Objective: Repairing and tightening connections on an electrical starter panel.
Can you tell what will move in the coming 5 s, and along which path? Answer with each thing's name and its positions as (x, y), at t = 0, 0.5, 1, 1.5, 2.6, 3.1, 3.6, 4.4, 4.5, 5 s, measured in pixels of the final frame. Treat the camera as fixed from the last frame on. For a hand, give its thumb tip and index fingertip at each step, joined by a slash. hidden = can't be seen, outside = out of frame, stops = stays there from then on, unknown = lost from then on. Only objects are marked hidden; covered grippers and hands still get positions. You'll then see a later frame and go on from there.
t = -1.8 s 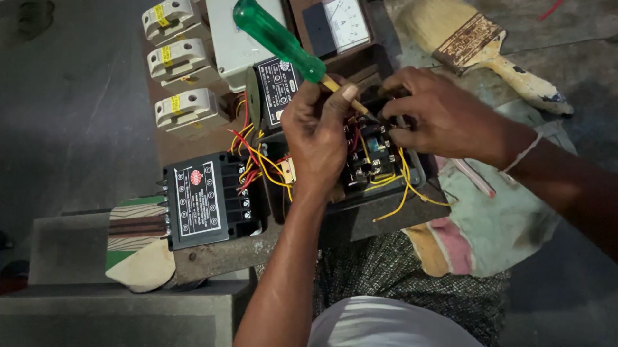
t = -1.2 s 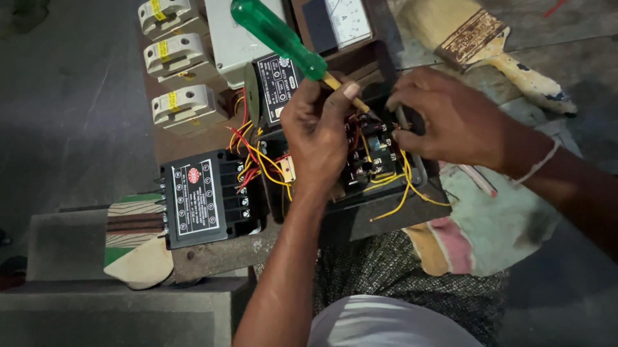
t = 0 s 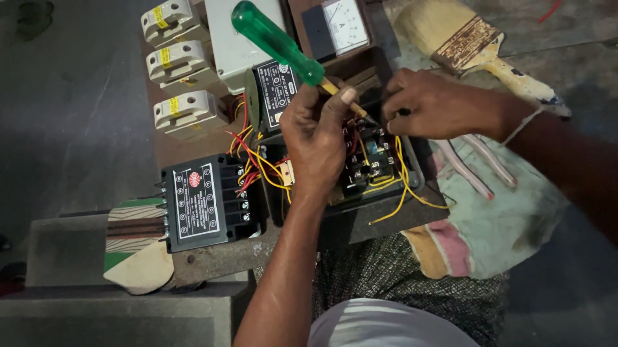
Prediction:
green-handled screwdriver: (304, 66) (304, 65) (308, 66) (310, 68) (305, 66) (339, 62) (381, 70) (381, 75) (382, 77) (385, 79)
left hand: (348, 92)/(346, 92) (349, 91)/(347, 91) (350, 94)/(349, 95) (353, 93)/(351, 96) (349, 93)/(347, 93) (371, 97)/(368, 74) (391, 109)/(395, 89) (391, 112)/(397, 95) (396, 112)/(402, 92) (404, 114)/(397, 88)
right hand: (390, 132)/(390, 122) (389, 131)/(389, 124) (390, 129)/(390, 118) (392, 131)/(392, 122) (389, 138)/(392, 125) (398, 136)/(392, 121) (396, 134)/(391, 116) (404, 133)/(398, 117) (405, 133)/(392, 117) (393, 138)/(394, 116)

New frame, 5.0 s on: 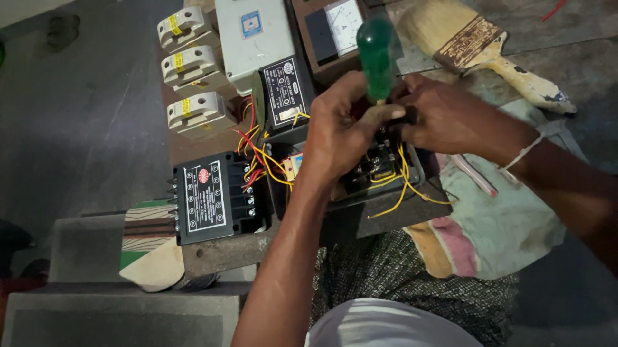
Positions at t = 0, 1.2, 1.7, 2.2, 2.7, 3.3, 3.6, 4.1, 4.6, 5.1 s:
green-handled screwdriver: (379, 77) (369, 69) (363, 65) (361, 67) (361, 65) (361, 67) (360, 69) (361, 68) stops
left hand: (397, 111)/(391, 86) (390, 110)/(388, 82) (391, 107)/(387, 82) (388, 105)/(386, 87) (387, 104)/(381, 92) (387, 105)/(378, 93) (388, 106)/(382, 92) (388, 106)/(382, 88) (389, 106)/(380, 94) (389, 104)/(376, 97)
right hand: (389, 136)/(392, 116) (395, 123)/(393, 112) (400, 130)/(395, 112) (390, 142)/(384, 111) (390, 138)/(376, 107) (385, 136)/(377, 110) (389, 138)/(375, 105) (393, 142)/(386, 115) (394, 138)/(383, 112) (397, 135)/(389, 113)

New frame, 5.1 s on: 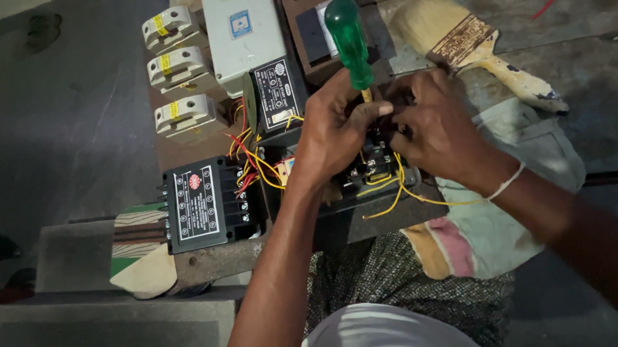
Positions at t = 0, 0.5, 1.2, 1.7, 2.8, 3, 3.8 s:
left hand: (387, 107)/(373, 99) (386, 106)/(374, 98) (386, 105)/(383, 89) (386, 106)/(385, 83) (384, 103)/(382, 86) (385, 104)/(379, 92) (387, 103)/(381, 92)
right hand: (394, 137)/(386, 115) (394, 136)/(386, 117) (394, 126)/(391, 122) (403, 131)/(390, 93) (396, 124)/(379, 92) (387, 134)/(387, 110) (392, 124)/(383, 100)

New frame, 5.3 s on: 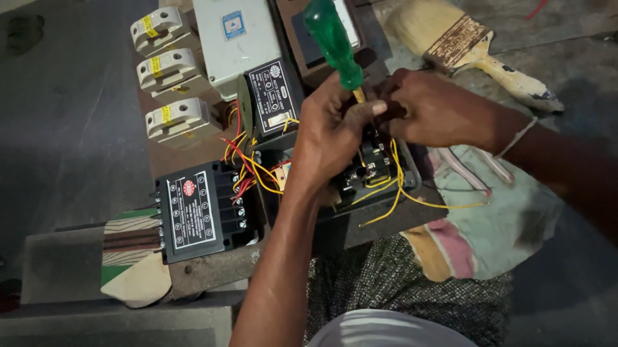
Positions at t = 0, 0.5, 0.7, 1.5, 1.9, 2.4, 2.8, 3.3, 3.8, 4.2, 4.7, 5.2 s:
green-handled screwdriver: (347, 67) (347, 65) (347, 65) (368, 59) outside outside outside outside (465, 12) (471, 24) (443, 49) (305, 64)
left hand: (380, 106)/(377, 95) (381, 104)/(374, 99) (381, 105)/(372, 103) (393, 106)/(393, 105) (357, 120)/(354, 110) (370, 126)/(367, 111) (363, 118)/(364, 110) (355, 81)/(366, 70) (382, 80)/(369, 57) (367, 98)/(367, 79) (372, 119)/(394, 97) (370, 110)/(365, 99)
right hand: (382, 131)/(389, 119) (389, 128)/(377, 108) (390, 134)/(375, 111) (339, 60)/(320, 28) outside outside outside outside outside outside/(434, 29) outside/(389, 47) outside/(311, 49)

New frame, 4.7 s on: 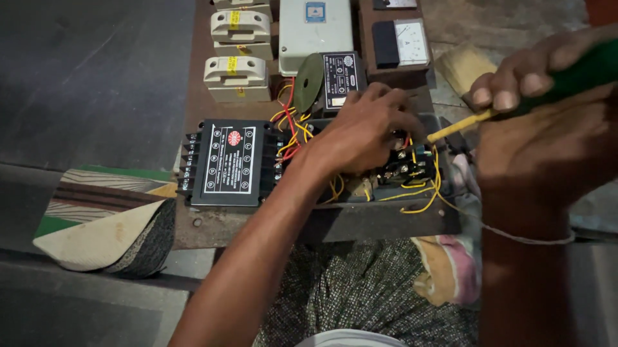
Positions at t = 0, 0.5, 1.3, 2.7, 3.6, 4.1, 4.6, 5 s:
green-handled screwdriver: (517, 104) (419, 74) (375, 83) (372, 86) (255, 104) (233, 125) (224, 148) (232, 133)
left hand: (392, 151)/(417, 140) (401, 141)/(399, 131) (406, 136)/(400, 110) (406, 139)/(407, 115) (278, 167)/(285, 149) (274, 171)/(280, 158) (273, 185)/(279, 160) (284, 184)/(290, 168)
right hand: (554, 47)/(466, 92) (481, 9)/(419, 67) (355, 20)/(337, 57) (364, 17)/(341, 59) (277, 20)/(251, 65) (233, 61)/(227, 91) (228, 109)/(229, 128) (212, 79)/(226, 129)

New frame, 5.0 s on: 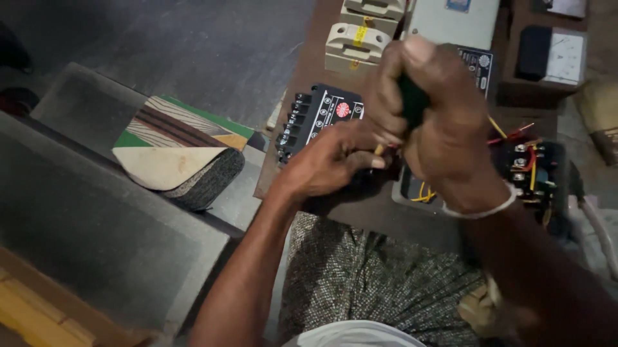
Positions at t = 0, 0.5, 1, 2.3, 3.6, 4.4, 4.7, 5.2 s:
green-handled screwdriver: (409, 106) (392, 104) (398, 122) (344, 94) (313, 81) (320, 83) stops
left hand: (384, 166)/(392, 152) (368, 147)/(378, 142) (394, 156)/(394, 140) (362, 132)/(365, 131) (331, 100)/(339, 94) (339, 103)/(343, 97) (336, 102)/(341, 97) (340, 99)/(348, 94)
right hand: (425, 49)/(398, 100) (429, 51)/(385, 105) (411, 47)/(403, 107) (410, 156)/(425, 143) (405, 140)/(389, 122) (373, 137)/(381, 138) (366, 140)/(371, 132) (377, 170)/(377, 136)

